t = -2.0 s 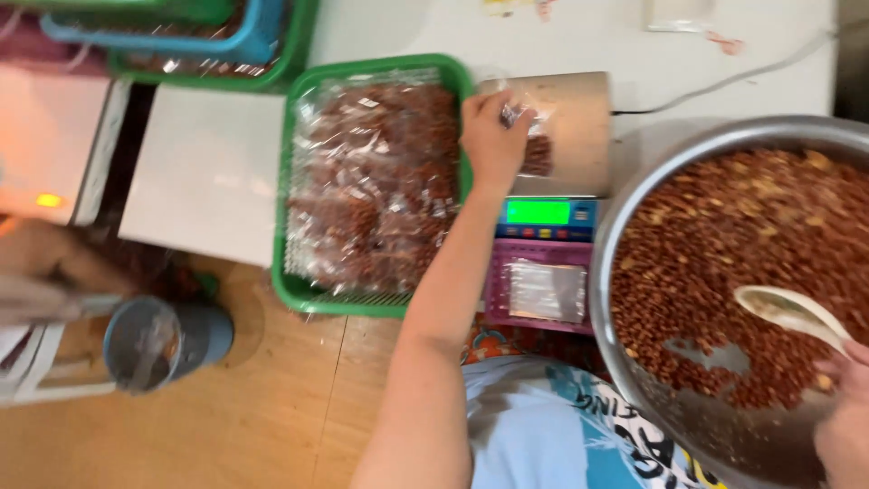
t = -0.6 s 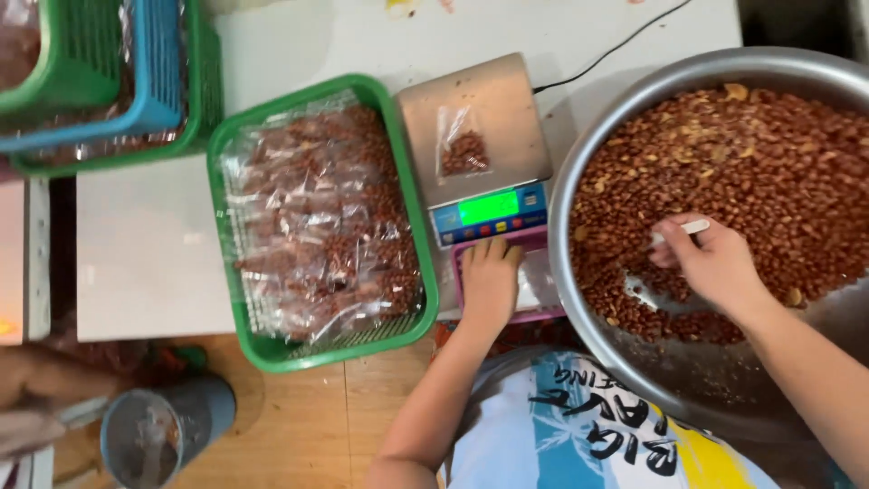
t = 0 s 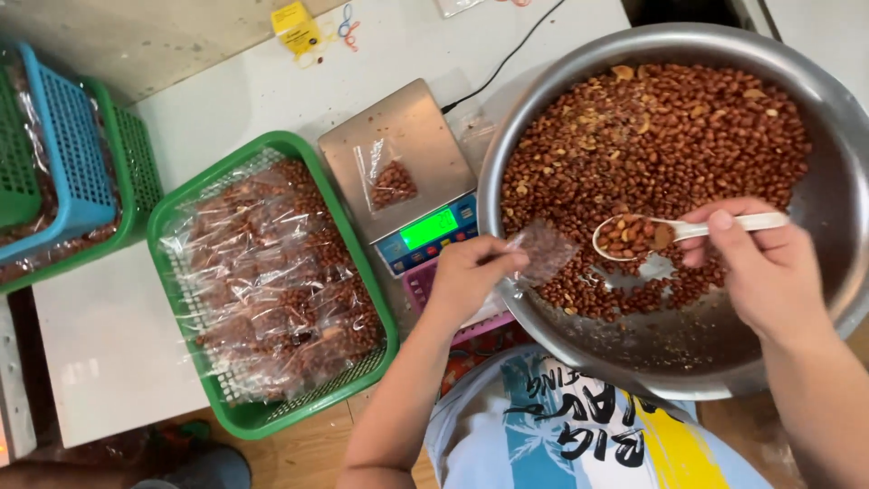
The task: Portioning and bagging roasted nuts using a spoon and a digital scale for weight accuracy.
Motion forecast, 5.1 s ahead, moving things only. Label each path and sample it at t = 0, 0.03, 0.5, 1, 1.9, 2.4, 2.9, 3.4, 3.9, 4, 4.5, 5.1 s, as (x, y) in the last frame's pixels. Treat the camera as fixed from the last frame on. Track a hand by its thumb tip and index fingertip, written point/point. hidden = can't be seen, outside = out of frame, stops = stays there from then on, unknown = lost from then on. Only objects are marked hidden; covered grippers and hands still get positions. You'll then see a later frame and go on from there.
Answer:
white plastic spoon: (675, 231) (680, 230) (652, 260) (684, 230) (643, 283) (645, 285) (646, 305) (650, 315) (661, 296) (651, 303) (614, 261) (589, 263)
small clear bag of nuts: (388, 179) (388, 179) (388, 179) (388, 179) (584, 228) (603, 257) (605, 277) (609, 287) (607, 285) (583, 273) (395, 189) (395, 189)
small clear bag of nuts: (539, 254) (545, 253) (615, 257) (378, 163) (401, 202) (401, 202) (401, 202) (401, 202) (401, 202) (401, 202) (364, 150) (489, 206)
left hand: (524, 259)/(523, 258) (530, 259)/(529, 256) (619, 291)/(625, 247) (390, 163)/(407, 160) (594, 240)/(586, 192) (613, 263)/(630, 232) (610, 259)/(629, 253) (611, 253)/(624, 267) (624, 271)/(630, 249) (587, 250)/(605, 249) (369, 149)/(353, 133) (501, 227)/(458, 179)
right hand: (714, 217)/(695, 223) (722, 217)/(702, 222) (668, 283)/(647, 266) (714, 248)/(705, 248) (646, 275)/(635, 249) (654, 282)/(624, 245) (649, 291)/(621, 248) (650, 301)/(620, 264) (664, 293)/(649, 238) (660, 294)/(649, 238) (628, 268)/(622, 250) (606, 257)/(595, 253)

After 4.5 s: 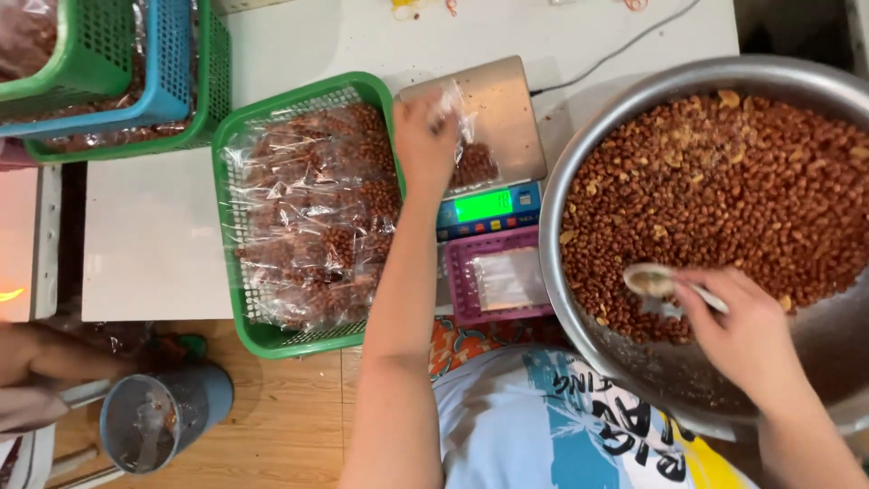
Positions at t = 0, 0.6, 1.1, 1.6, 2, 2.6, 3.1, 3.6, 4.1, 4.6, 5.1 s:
white plastic spoon: (668, 285) (639, 281) (676, 280) (759, 281) (746, 268) (700, 239) (679, 263) (665, 237) (712, 251) (700, 282) (762, 266)
small clear bag of nuts: (472, 160) (472, 160) (472, 160) (472, 160) (472, 160) (313, 248) hidden hidden hidden hidden hidden
small clear bag of nuts: (447, 111) (562, 197) (564, 219) (650, 284) (453, 143) (479, 168) stops
small clear bag of nuts: hidden hidden hidden hidden hidden hidden hidden hidden (575, 280) (656, 286) (463, 152)
left hand: (452, 111)/(441, 92) (572, 219)/(536, 163) (580, 255)/(553, 178) (659, 324)/(670, 245) (470, 131)/(479, 134) (356, 252)/(335, 240) (506, 274)/(513, 254) (505, 265)/(511, 251) (573, 269)/(562, 267) (668, 300)/(676, 263) (473, 149)/(488, 159)
right hand: (682, 295)/(679, 276) (660, 279)/(647, 274) (703, 278)/(687, 269) (771, 321)/(770, 301) (778, 298)/(768, 274) (727, 250)/(730, 234) (688, 241)/(694, 252) (662, 228)/(651, 229) (750, 242)/(726, 243) (714, 316)/(703, 293) (792, 296)/(784, 280)

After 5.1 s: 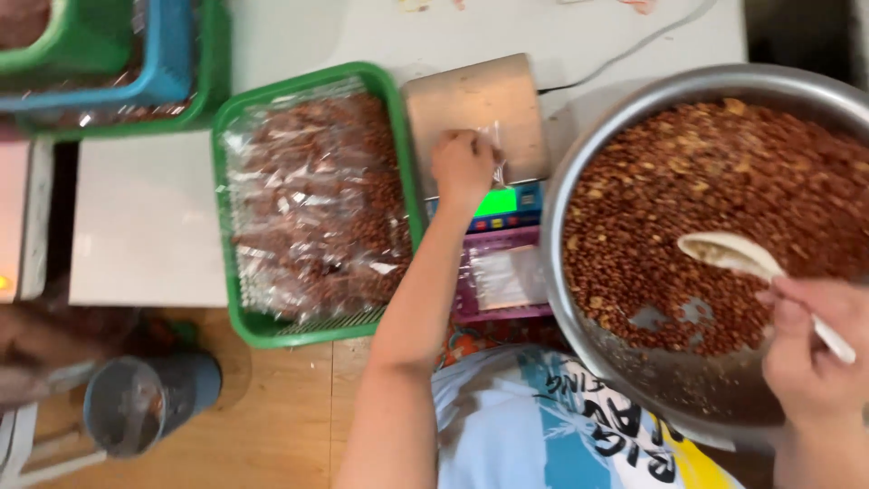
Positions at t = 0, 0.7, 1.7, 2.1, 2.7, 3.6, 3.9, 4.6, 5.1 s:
white plastic spoon: (760, 269) (711, 239) (648, 248) (685, 266) (696, 273) (762, 191) (522, 103) (546, 111) (688, 267)
small clear bag of nuts: (494, 160) (354, 209) hidden hidden hidden hidden hidden hidden hidden
small clear bag of nuts: (468, 144) (467, 156) (467, 156) (467, 156) (467, 156) (467, 156) (467, 156) (467, 156) (473, 99)
small clear bag of nuts: hidden hidden hidden (534, 246) (632, 275) (632, 263) (517, 274) (448, 185) (477, 163)
left hand: (479, 142)/(493, 152) (383, 231)/(371, 209) (514, 256)/(510, 258) (543, 261)/(535, 250) (642, 300)/(651, 248) (649, 282)/(651, 245) (542, 288)/(539, 249) (452, 165)/(447, 150) (464, 103)/(441, 77)
right hand: (789, 299)/(782, 284) (757, 263)/(749, 246) (672, 241)/(653, 240) (722, 263)/(698, 261) (716, 292)/(700, 286) (810, 209)/(787, 197) (527, 103)/(515, 89) (564, 126)/(550, 106) (704, 283)/(698, 265)

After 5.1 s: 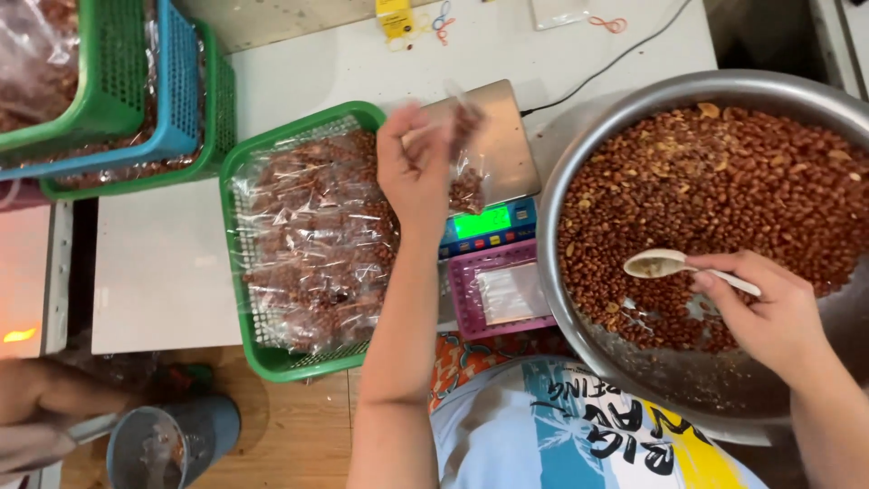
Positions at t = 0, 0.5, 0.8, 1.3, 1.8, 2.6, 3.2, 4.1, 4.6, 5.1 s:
white plastic spoon: (682, 265) (709, 320) (695, 329) (707, 344) (707, 336) (708, 335) (677, 282) (712, 265) (801, 280) (732, 287)
small clear bag of nuts: (452, 125) (653, 277) (662, 297) (667, 306) (667, 313) (682, 312) (470, 175) stops
small clear bag of nuts: (466, 186) (466, 186) (466, 186) (466, 186) (466, 186) (466, 186) (439, 126) (589, 221) (674, 293) (447, 148)
left hand: (445, 130)/(420, 108) (664, 287)/(654, 243) (656, 305)/(663, 252) (657, 292)/(679, 290) (668, 289)/(678, 296) (676, 304)/(686, 301) (445, 133)/(434, 114) (594, 271)/(574, 182) (685, 329)/(684, 260) (451, 146)/(444, 160)
right hand: (699, 279)/(691, 262) (708, 316)/(696, 287) (692, 320)/(672, 296) (706, 330)/(686, 293) (700, 325)/(679, 286) (716, 323)/(697, 278) (686, 290)/(676, 276) (755, 265)/(734, 255) (814, 317)/(823, 304) (750, 314)/(744, 292)

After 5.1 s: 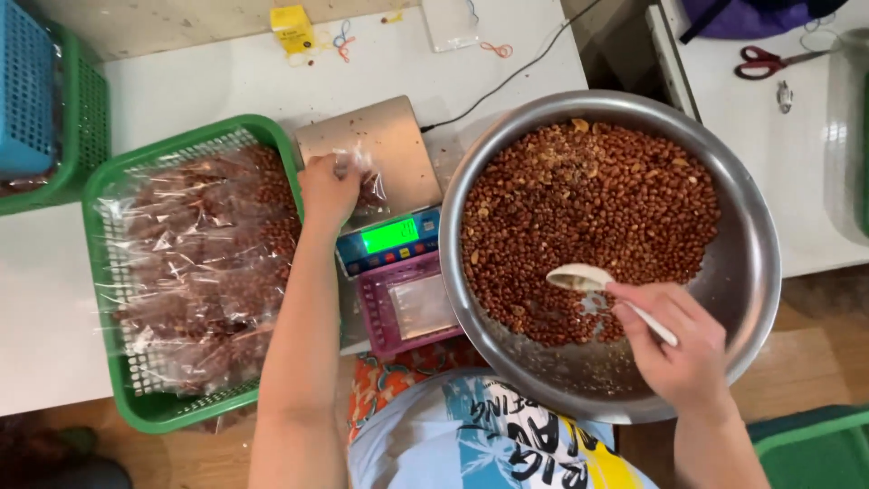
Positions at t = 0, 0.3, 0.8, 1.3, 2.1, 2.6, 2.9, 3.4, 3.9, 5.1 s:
white plastic spoon: (604, 285) (591, 295) (576, 323) (575, 329) (575, 334) (572, 340) (571, 342) (574, 347) (586, 330) (571, 319)
small clear bag of nuts: (369, 187) (345, 137) (541, 278) (543, 302) (548, 296) (548, 304) (551, 308) (543, 308) (515, 286) (393, 194)
small clear bag of nuts: (349, 166) (367, 188) (367, 188) (367, 188) (367, 188) (367, 188) (367, 188) (367, 188) (367, 188) (368, 152)
left hand: (354, 164)/(348, 178) (342, 130)/(278, 87) (551, 291)/(552, 245) (546, 305)/(570, 272) (545, 307)/(551, 258) (542, 313)/(559, 265) (542, 308)/(564, 278) (553, 281)/(573, 296) (532, 273)/(545, 274) (330, 124)/(330, 122)
right hand: (620, 308)/(613, 289) (603, 313)/(597, 299) (577, 310)/(562, 290) (576, 320)/(555, 295) (569, 326)/(560, 311) (571, 329)/(555, 315) (572, 330)/(554, 316) (580, 336)/(556, 300) (593, 322)/(584, 266) (578, 309)/(574, 278)

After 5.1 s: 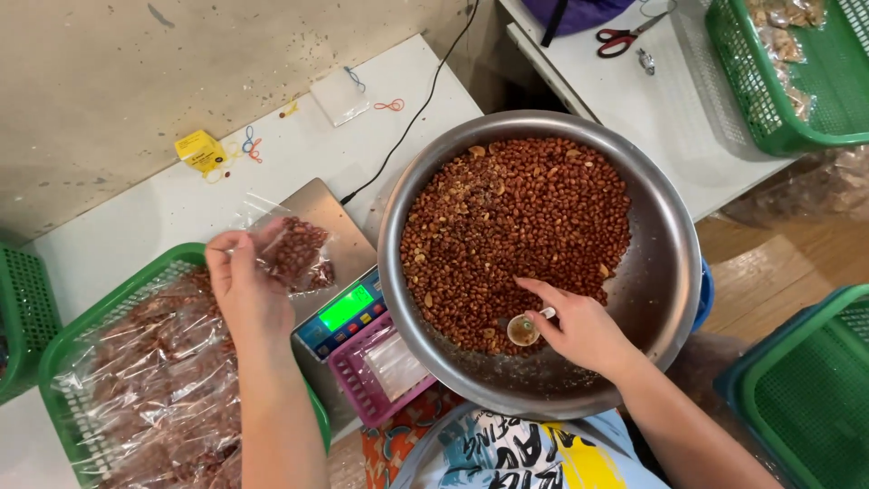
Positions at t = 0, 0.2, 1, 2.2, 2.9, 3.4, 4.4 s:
white plastic spoon: (530, 325) (526, 326) (528, 320) (538, 316) (521, 293) (499, 274) (529, 260)
small clear bag of nuts: (318, 273) (318, 273) (306, 261) outside outside stops
small clear bag of nuts: (287, 244) (302, 250) (299, 281) stops
left hand: (240, 235)/(239, 233) (287, 240)/(260, 229) (299, 250)/(313, 255) outside (402, 345)/(402, 344) (407, 359)/(397, 347) (476, 300)/(480, 296)
right hand: (531, 312)/(519, 285) (531, 313)/(517, 284) (529, 313)/(518, 290) (543, 314)/(535, 305) (521, 284)/(532, 287) (491, 264)/(489, 268) (543, 261)/(530, 257)

